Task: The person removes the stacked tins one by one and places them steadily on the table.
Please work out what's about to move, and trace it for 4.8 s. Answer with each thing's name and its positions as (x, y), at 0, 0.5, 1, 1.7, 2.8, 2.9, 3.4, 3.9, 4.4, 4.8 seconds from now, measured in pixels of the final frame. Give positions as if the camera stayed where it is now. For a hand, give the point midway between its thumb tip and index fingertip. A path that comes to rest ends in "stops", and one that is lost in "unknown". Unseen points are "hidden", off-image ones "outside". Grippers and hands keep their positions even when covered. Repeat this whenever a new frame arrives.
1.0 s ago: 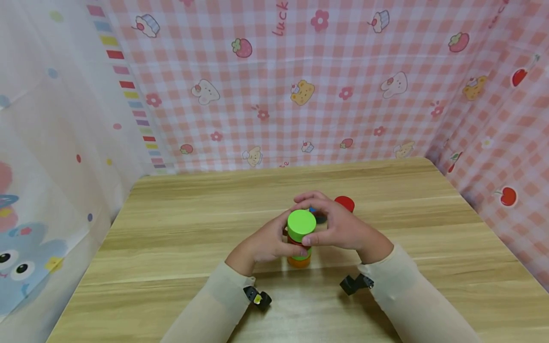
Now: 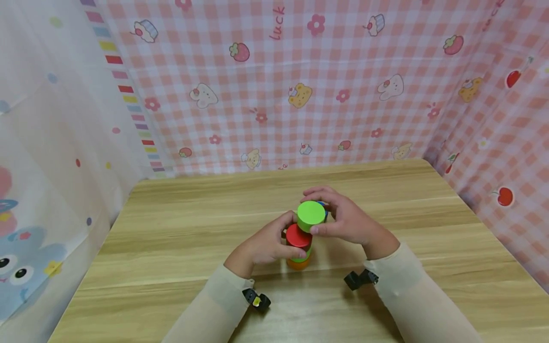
round green tin: (311, 216) (319, 208) (326, 202) (341, 194) (360, 191) (360, 191) (363, 192) (364, 193) (366, 194) (367, 198)
right hand: (302, 214) (311, 206) (318, 199) (332, 190) (350, 186) (351, 186) (353, 187) (354, 189) (356, 189) (357, 193)

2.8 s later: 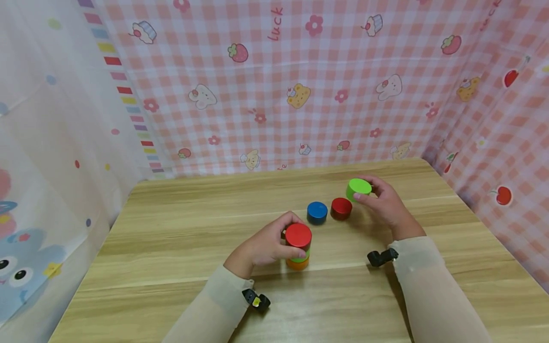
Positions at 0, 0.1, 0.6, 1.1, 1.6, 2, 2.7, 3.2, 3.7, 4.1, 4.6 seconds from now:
round green tin: (359, 191) (359, 191) (362, 192) (363, 193) (365, 194) (365, 198) (364, 203) stops
right hand: (349, 186) (350, 186) (352, 187) (353, 188) (355, 189) (356, 192) (355, 199) (357, 201) (357, 199) (361, 188) (361, 171)

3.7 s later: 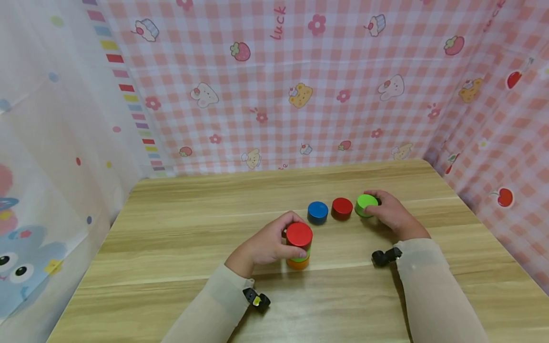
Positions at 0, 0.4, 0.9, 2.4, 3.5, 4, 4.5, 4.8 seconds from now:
right hand: (358, 200) (362, 188) (362, 171) (307, 207) (293, 229) (291, 234) stops

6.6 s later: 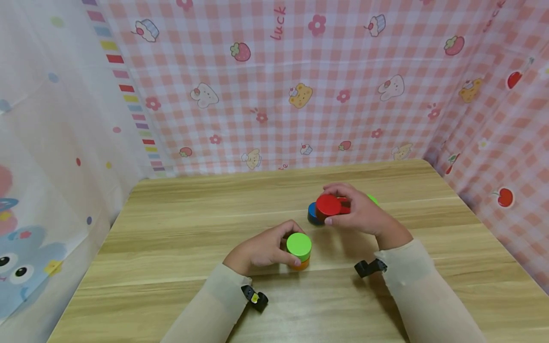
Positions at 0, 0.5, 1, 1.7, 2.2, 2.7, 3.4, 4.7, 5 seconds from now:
round red tin: (329, 208) (334, 204) (340, 200) (349, 196) (361, 192) (371, 189) (387, 190) (392, 197) (391, 199)
right hand: (319, 207) (325, 202) (331, 197) (341, 193) (352, 188) (362, 185) (376, 186) (382, 193) (381, 195)

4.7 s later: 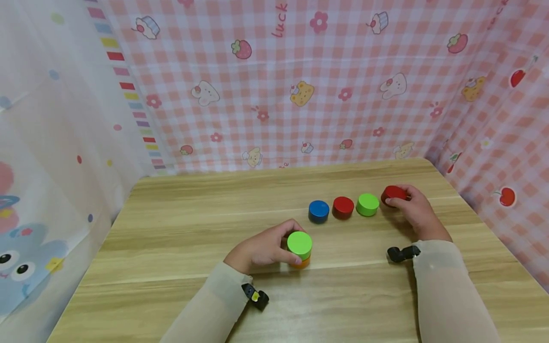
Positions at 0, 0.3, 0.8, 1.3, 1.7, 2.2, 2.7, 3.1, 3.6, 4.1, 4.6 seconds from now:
right hand: (383, 192) (382, 194) (380, 198) (383, 194) (392, 176) (379, 165) (354, 173) (327, 192) (310, 211) (298, 228) (296, 239)

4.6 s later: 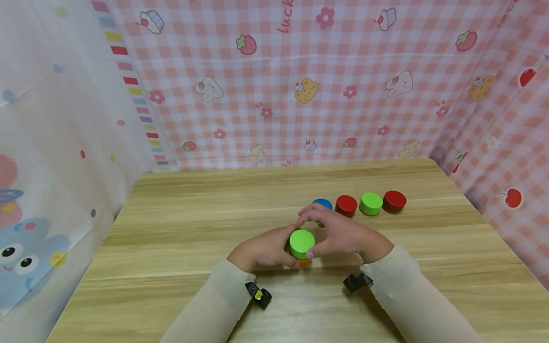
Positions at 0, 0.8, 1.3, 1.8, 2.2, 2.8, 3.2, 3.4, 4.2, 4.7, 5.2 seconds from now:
round green tin: (302, 244) (302, 244) (306, 237) (318, 222) (328, 211) (342, 202) (349, 199) (352, 196) (368, 190) (377, 187) (394, 184)
right hand: (299, 238) (298, 242) (302, 235) (312, 220) (322, 211) (334, 200) (341, 196) (344, 193) (360, 186) (369, 183) (383, 180)

